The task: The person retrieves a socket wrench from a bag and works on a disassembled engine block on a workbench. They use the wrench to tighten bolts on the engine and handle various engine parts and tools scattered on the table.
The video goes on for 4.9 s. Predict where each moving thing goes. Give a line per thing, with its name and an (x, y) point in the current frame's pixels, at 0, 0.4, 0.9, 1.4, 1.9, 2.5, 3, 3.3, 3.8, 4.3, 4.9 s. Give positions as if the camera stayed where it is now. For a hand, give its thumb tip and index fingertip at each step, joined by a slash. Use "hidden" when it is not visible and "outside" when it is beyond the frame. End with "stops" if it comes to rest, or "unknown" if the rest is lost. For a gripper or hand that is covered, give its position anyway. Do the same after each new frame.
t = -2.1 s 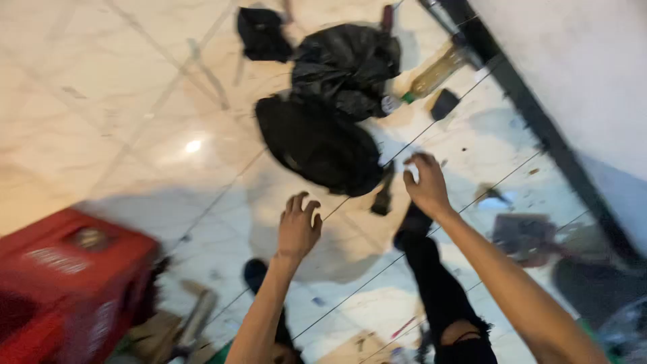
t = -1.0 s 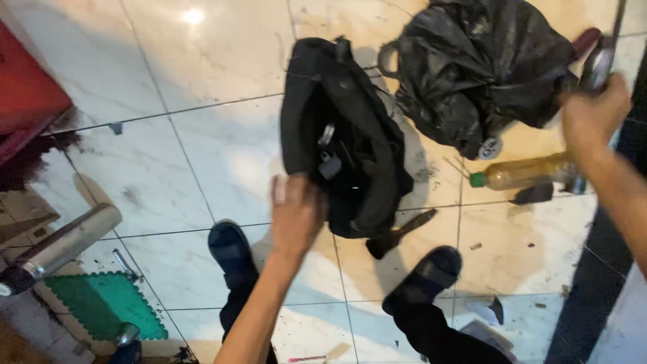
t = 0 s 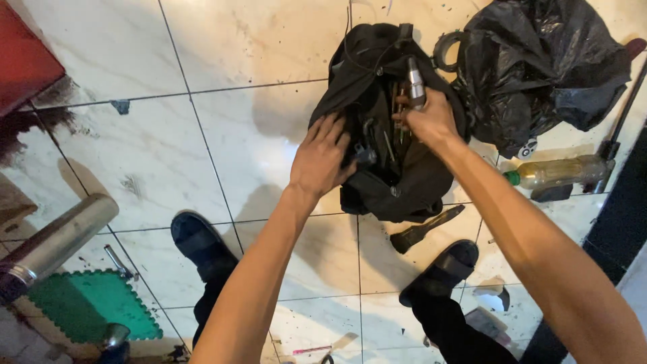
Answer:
black fabric tool bag: (387, 123) (379, 130) (408, 139) (391, 150) (389, 156) (379, 159) (389, 160) (362, 163) (363, 163) (393, 156) (379, 143)
silver socket driver tool: (416, 89) (404, 147) (434, 172) (398, 229) (406, 231) (401, 253) (416, 217) (370, 199) (367, 220) (431, 174) hidden
left hand: (353, 164)/(342, 136) (345, 186)/(344, 178) (397, 222)/(395, 186) (352, 230)/(361, 201) (363, 225)/(365, 199) (377, 216)/(384, 191) (365, 212)/(349, 181) (328, 218)/(319, 193) (346, 223)/(379, 183) (368, 213)/(354, 195) (336, 167)/(339, 149)
right hand: (406, 115)/(402, 94) (389, 169)/(389, 140) (444, 194)/(435, 157) (418, 240)/(405, 218) (427, 228)/(423, 226) (429, 249)/(407, 244) (446, 214)/(418, 190) (373, 217)/(359, 187) (389, 224)/(381, 213) (454, 198)/(456, 185) (415, 188)/(416, 184)

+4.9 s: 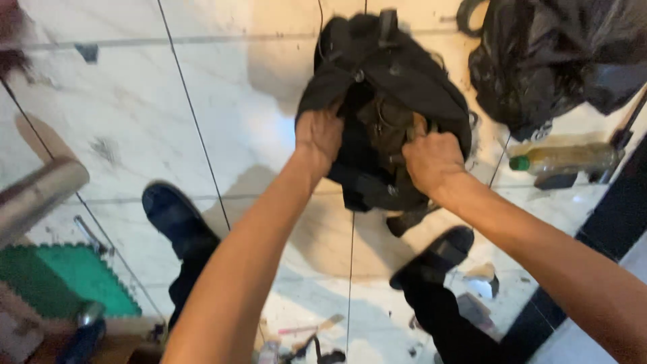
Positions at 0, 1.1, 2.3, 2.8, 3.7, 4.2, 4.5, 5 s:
black fabric tool bag: (384, 111) (389, 157) stops
silver socket driver tool: hidden (425, 210) outside outside outside outside outside outside
left hand: (334, 137)/(338, 117) (387, 266)/(386, 249) outside outside outside outside outside outside
right hand: (418, 163)/(419, 158) (435, 220)/(417, 195) outside outside outside outside outside outside

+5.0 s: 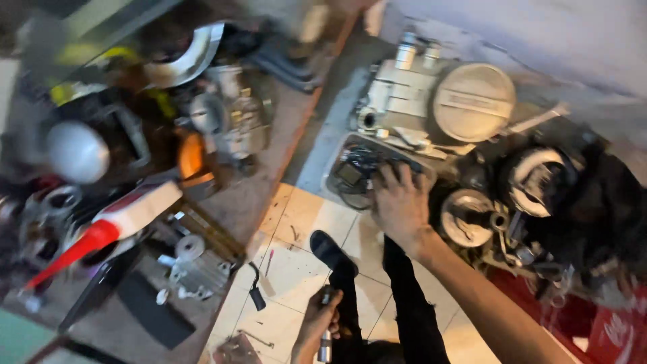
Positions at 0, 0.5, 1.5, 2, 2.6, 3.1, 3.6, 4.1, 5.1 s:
silver socket driver tool: (327, 326) (353, 313) (403, 308) (393, 320) (375, 329) (385, 323) (384, 326) (392, 325) (386, 332)
black cloth rag: (607, 197) (607, 197) outside stops
left hand: (343, 294)/(338, 298) (373, 291)/(366, 298) (424, 285)/(412, 296) (414, 298)/(402, 310) (397, 308)/(389, 317) (408, 303)/(400, 306) (407, 306)/(398, 314) (415, 307)/(404, 314) (409, 308)/(397, 320)
right hand: (374, 200)/(378, 181) (554, 248)/(572, 231) outside (610, 247)/(615, 244) (513, 240)/(542, 215) (491, 237)/(507, 207) (513, 281)/(536, 254) (488, 282)/(504, 261) (523, 318)/(521, 310)

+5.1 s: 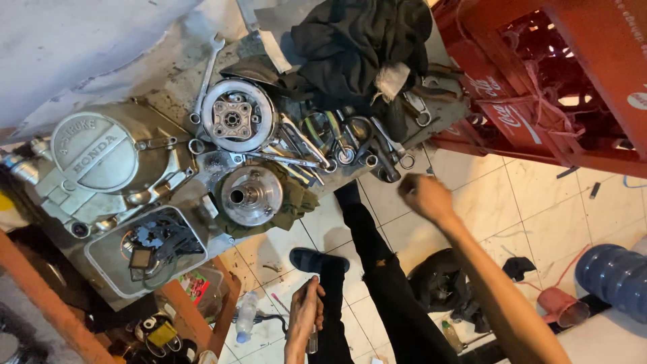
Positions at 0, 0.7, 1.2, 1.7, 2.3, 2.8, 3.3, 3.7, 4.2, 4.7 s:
silver socket driver tool: (312, 318) (320, 296) (302, 327) (296, 348) (296, 354) (322, 341) (280, 353) outside stops
left hand: (318, 280)/(320, 297) (325, 259)/(329, 277) (294, 295)/(304, 293) (276, 322)/(271, 320) (264, 332)/(276, 350) (288, 324)/(301, 322) (271, 350)/(278, 344) outside stops
right hand: (404, 197)/(400, 191) (445, 129)/(449, 121) (461, 123)/(469, 117) (351, 276)/(362, 261) outside/(311, 355) (335, 345)/(326, 319) outside/(293, 348) outside outside outside

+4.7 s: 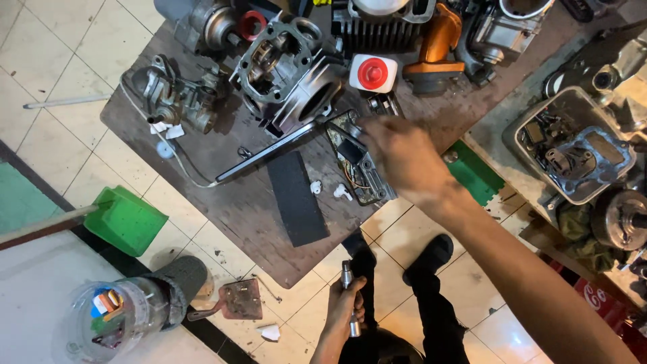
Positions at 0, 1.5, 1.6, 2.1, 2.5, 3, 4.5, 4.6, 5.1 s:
silver socket driver tool: (351, 298) (363, 301) (366, 298) (359, 301) (358, 300) (363, 300) outside outside outside
finned metal engine cover: (375, 177) (411, 121) stops
left hand: (364, 280)/(358, 286) (378, 283)/(368, 289) (381, 282)/(373, 288) (375, 284)/(364, 292) (373, 282)/(364, 289) (377, 283)/(371, 288) outside outside outside
right hand: (368, 143)/(362, 124) (447, 162)/(438, 118) (433, 176)/(430, 160) (413, 183)/(422, 175) (413, 193)/(420, 172) (410, 185)/(418, 178) outside outside outside

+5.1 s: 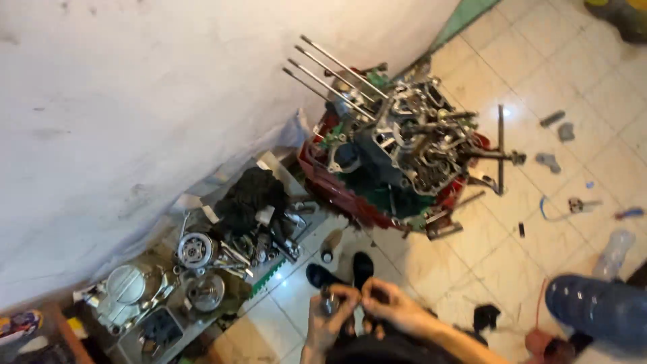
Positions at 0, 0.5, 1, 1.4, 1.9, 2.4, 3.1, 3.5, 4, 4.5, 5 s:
silver socket driver tool: (330, 303) (362, 189) (382, 143) (383, 147) (387, 147) (380, 144) (419, 227) (408, 224) (407, 214) (397, 215) (406, 223)
left hand: (354, 300)/(354, 299) (382, 183)/(380, 183) (389, 141)/(378, 118) (387, 147)/(380, 122) (386, 152)/(382, 122) (400, 142)/(375, 121) (430, 217)/(421, 208) (420, 214)/(411, 208) (417, 205)/(408, 194) (407, 204)/(401, 197) (417, 213)/(409, 205)
right hand: (361, 299)/(365, 301) (485, 136)/(478, 122) (455, 104)/(446, 87) (453, 94)/(455, 91) (462, 101)/(447, 82) (472, 92)/(472, 82) (437, 96)/(447, 97) (438, 92)/(452, 98) (440, 100)/(446, 100) (460, 89)/(461, 92) (452, 108)/(457, 110)

